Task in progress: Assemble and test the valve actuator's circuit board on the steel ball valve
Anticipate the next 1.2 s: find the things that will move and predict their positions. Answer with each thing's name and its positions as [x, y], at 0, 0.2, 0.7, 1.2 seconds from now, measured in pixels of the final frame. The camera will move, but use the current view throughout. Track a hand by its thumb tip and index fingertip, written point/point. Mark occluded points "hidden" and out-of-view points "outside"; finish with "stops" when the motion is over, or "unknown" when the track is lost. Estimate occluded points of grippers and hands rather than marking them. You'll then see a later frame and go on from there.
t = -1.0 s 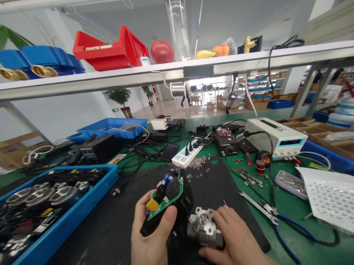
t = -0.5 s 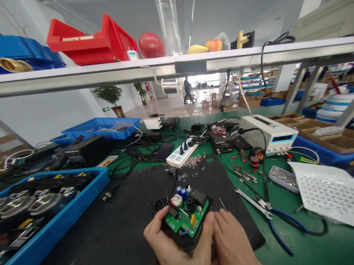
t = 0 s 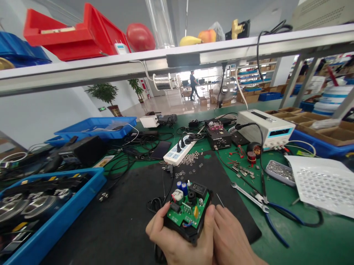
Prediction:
black valve actuator with green circuit board: [188, 210] [186, 214] [184, 220] [187, 217]
left hand: [206, 207]/[165, 204] [201, 216]/[160, 206] [195, 225]/[167, 205] [201, 220]/[169, 204]
right hand: [207, 239]/[203, 226] [209, 244]/[203, 228] [197, 248]/[202, 225] [206, 240]/[203, 225]

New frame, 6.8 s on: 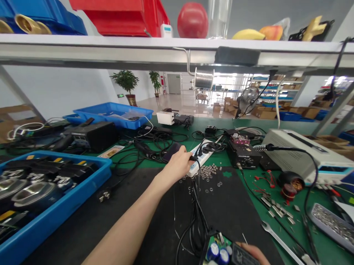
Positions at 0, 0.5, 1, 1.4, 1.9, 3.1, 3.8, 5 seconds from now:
black valve actuator with green circuit board: hidden hidden hidden [231, 259] [224, 250] [219, 225] [221, 215] [220, 218]
left hand: [194, 160]/[192, 154] [195, 163]/[193, 157] [191, 159]/[192, 147] outside/[230, 197] outside/[228, 196] [191, 160]/[194, 152] [187, 167]/[196, 155] [186, 167]/[194, 155]

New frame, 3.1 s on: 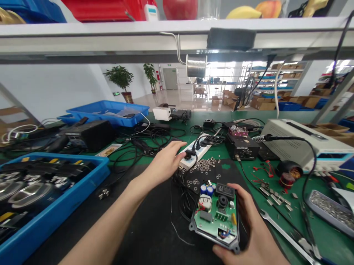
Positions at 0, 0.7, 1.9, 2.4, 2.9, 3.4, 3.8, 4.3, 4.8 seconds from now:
black valve actuator with green circuit board: [217, 216] [218, 206] [218, 209] [216, 206] [218, 207] [215, 208] [215, 204] [216, 205] [220, 209]
black power plug with cord: [189, 154] [189, 154] [191, 152] [189, 154] [184, 149] [160, 159] [155, 165] [150, 172] [150, 172]
left hand: [187, 154]/[191, 146] [185, 162]/[194, 149] [184, 162]/[191, 149] [191, 159]/[189, 149] [186, 155]/[182, 148] [163, 162]/[157, 158] [177, 209]/[178, 168] [216, 247]/[213, 174] [219, 244]/[219, 178]
right hand: [219, 243]/[229, 186] [219, 230]/[230, 181] [219, 234]/[227, 185] [216, 235]/[228, 183] [216, 233]/[229, 182] [217, 238]/[228, 183] [217, 238]/[228, 180] [219, 244]/[221, 204] [223, 234]/[222, 218]

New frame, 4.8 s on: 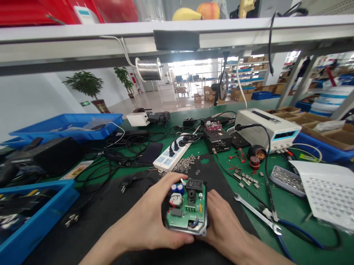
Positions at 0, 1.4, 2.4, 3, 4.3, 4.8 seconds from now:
black valve actuator with green circuit board: [186, 206] [173, 194] [168, 247] [157, 258] stops
left hand: [187, 239]/[186, 177] [174, 201]/[184, 185] outside/[182, 211] outside/[179, 218] outside/[175, 221] outside/[175, 219]
right hand: [199, 227]/[197, 213] [192, 250]/[193, 225] unknown

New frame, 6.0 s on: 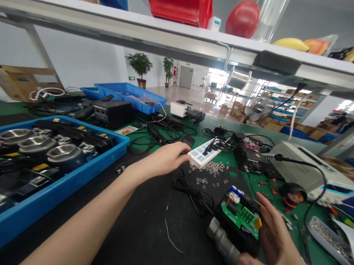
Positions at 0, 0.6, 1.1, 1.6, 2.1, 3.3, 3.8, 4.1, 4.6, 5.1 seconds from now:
black valve actuator with green circuit board: [240, 217] [235, 226] [237, 221] [238, 220] [239, 204] [231, 215] [233, 221] [232, 216] [227, 210] [222, 209]
steel ball valve: [223, 241] hidden hidden hidden [238, 239] outside outside outside [228, 261] [225, 262]
black power plug with cord: [184, 152] [188, 148] [202, 151] [201, 156] stops
left hand: [192, 162]/[192, 154] [190, 150]/[190, 145] [206, 155]/[207, 149] [204, 157]/[204, 153] [213, 197]/[218, 186] [222, 234]/[212, 193] [235, 251]/[222, 195] [237, 233]/[223, 196] [229, 222]/[221, 194] [225, 235]/[208, 185]
right hand: [238, 247]/[258, 196] [234, 257]/[256, 200] [247, 226]/[255, 192] [236, 233]/[251, 190] [251, 219]/[251, 193] [247, 227]/[237, 200] outside/[235, 232] outside/[229, 243] outside/[230, 254] outside/[226, 253]

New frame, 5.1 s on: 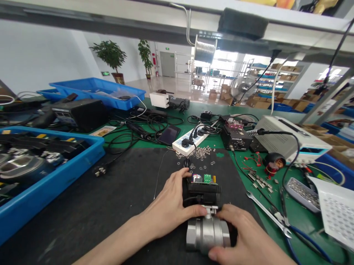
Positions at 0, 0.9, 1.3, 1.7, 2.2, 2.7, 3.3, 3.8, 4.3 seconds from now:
black valve actuator with green circuit board: [202, 189] [210, 187] [211, 185] [213, 185] [220, 179] [226, 187] [213, 184] [211, 184] [210, 183]
steel ball valve: [208, 233] [211, 233] [212, 231] [214, 229] [216, 229] [218, 234] [218, 231] [217, 232] [214, 231]
left hand: [205, 211]/[189, 170] [188, 196]/[189, 170] [174, 184]/[191, 177] [189, 196]/[216, 180] [223, 198]/[228, 195] [225, 198]/[228, 197] [203, 193]/[227, 185] [191, 196]/[186, 187] [190, 196]/[195, 192]
right hand: [216, 256]/[209, 225] [218, 250]/[219, 223] [219, 251]/[219, 221] [211, 255]/[221, 216] [213, 253]/[220, 217] [215, 250]/[219, 221] [214, 254]/[219, 218] [220, 243]/[218, 216] [225, 172]/[222, 172]

